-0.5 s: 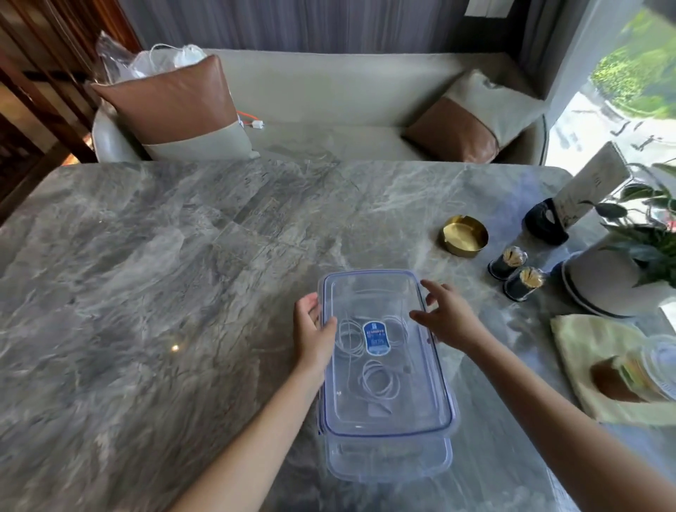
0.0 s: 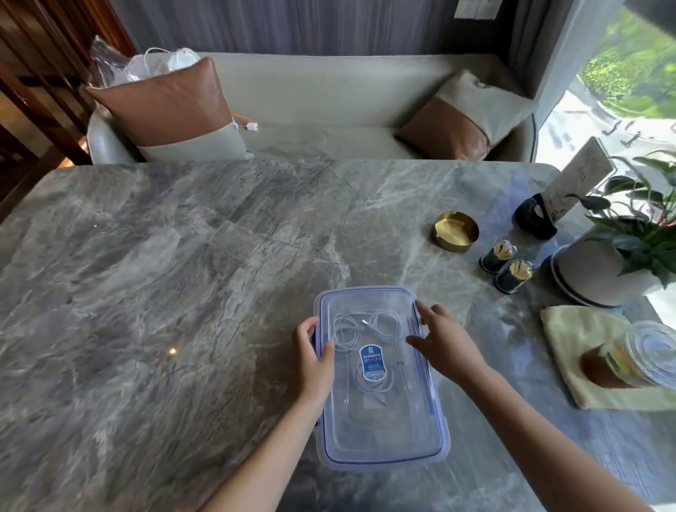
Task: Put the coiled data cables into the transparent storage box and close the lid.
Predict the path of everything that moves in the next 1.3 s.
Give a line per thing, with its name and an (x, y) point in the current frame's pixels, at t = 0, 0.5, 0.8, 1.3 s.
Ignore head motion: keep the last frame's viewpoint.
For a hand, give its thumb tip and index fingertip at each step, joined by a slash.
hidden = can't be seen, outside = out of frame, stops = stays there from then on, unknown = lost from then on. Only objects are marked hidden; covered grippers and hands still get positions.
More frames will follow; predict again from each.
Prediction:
left hand: (330, 345)/(321, 321) (330, 342)/(315, 315) (328, 336)/(307, 334) (334, 345)/(320, 336)
right hand: (407, 335)/(415, 299) (404, 334)/(417, 299) (402, 328)/(422, 315) (406, 338)/(418, 326)

